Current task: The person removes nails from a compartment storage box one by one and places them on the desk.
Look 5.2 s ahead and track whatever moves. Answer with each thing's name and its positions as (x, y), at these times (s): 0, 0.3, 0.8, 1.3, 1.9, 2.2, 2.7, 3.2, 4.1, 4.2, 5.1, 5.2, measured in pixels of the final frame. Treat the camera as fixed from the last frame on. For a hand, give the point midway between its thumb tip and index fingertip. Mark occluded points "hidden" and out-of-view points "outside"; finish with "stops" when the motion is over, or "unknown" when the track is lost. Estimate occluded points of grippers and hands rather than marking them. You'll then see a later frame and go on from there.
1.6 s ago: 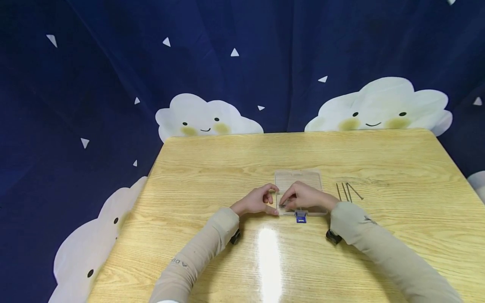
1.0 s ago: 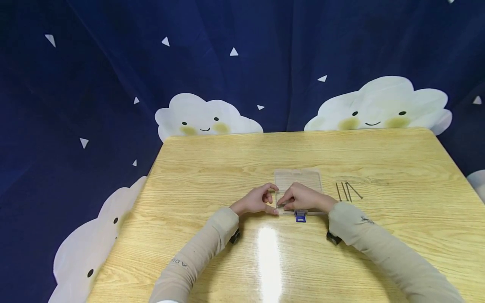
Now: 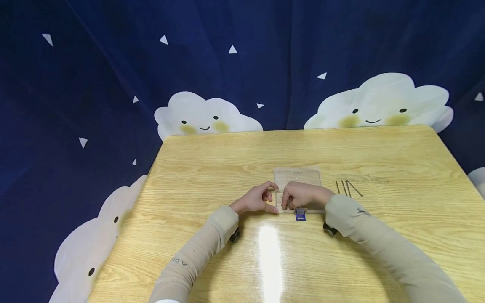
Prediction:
long silver nail: hidden hidden hidden hidden hidden hidden hidden hidden (293, 203) (294, 202) (322, 205) (325, 205)
right hand: (289, 207) (289, 207) (287, 204) (291, 204) (290, 206) (287, 207) (286, 208) (286, 208) (288, 199) (289, 198) (319, 199) (323, 200)

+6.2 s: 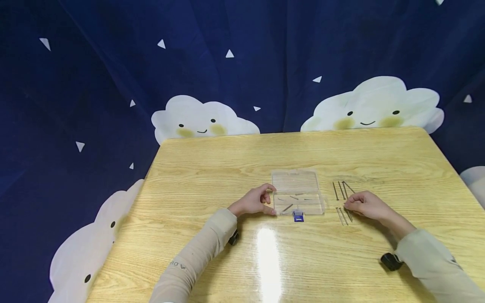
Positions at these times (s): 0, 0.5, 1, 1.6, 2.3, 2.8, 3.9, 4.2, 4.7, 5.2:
right hand: (346, 206) (347, 209) (347, 201) (325, 199) (301, 199) (288, 203) (287, 209) (287, 210) (288, 210) (284, 210)

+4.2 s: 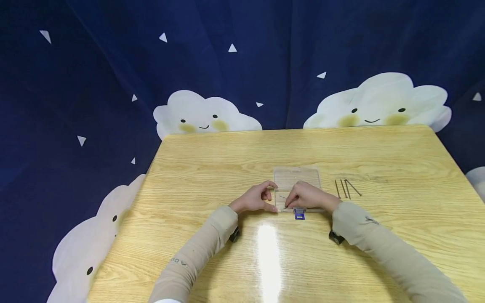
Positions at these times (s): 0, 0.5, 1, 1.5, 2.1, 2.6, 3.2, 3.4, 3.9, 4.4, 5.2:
long silver nail: hidden hidden hidden hidden hidden hidden (287, 206) (287, 206) (290, 203) (292, 202) (305, 198)
right hand: (288, 208) (289, 208) (285, 208) (286, 210) (285, 210) (284, 210) (283, 205) (283, 203) (286, 195) (290, 193) (306, 189)

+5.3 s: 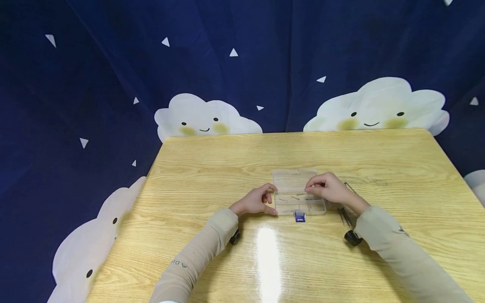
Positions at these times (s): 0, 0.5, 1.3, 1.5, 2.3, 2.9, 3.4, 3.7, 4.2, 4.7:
long silver nail: (308, 200) (322, 200) (341, 211) (346, 212) (349, 216) (349, 216) (349, 216) hidden hidden hidden
right hand: (308, 191) (320, 191) (339, 200) (344, 202) (346, 206) (342, 197) (324, 191) (310, 195) (299, 200) (294, 205)

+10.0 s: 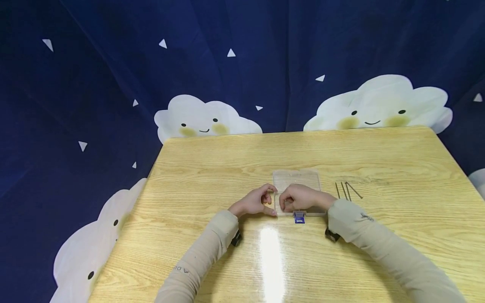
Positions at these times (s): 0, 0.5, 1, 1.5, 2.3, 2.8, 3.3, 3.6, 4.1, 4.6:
long silver nail: hidden (288, 206) (294, 204) (296, 201) (312, 202) (326, 203) (340, 206) (346, 209) (355, 215) (354, 217)
right hand: (286, 210) (286, 207) (291, 195) (296, 190) (311, 191) (324, 194) (337, 196) (344, 199) (352, 204) (350, 207)

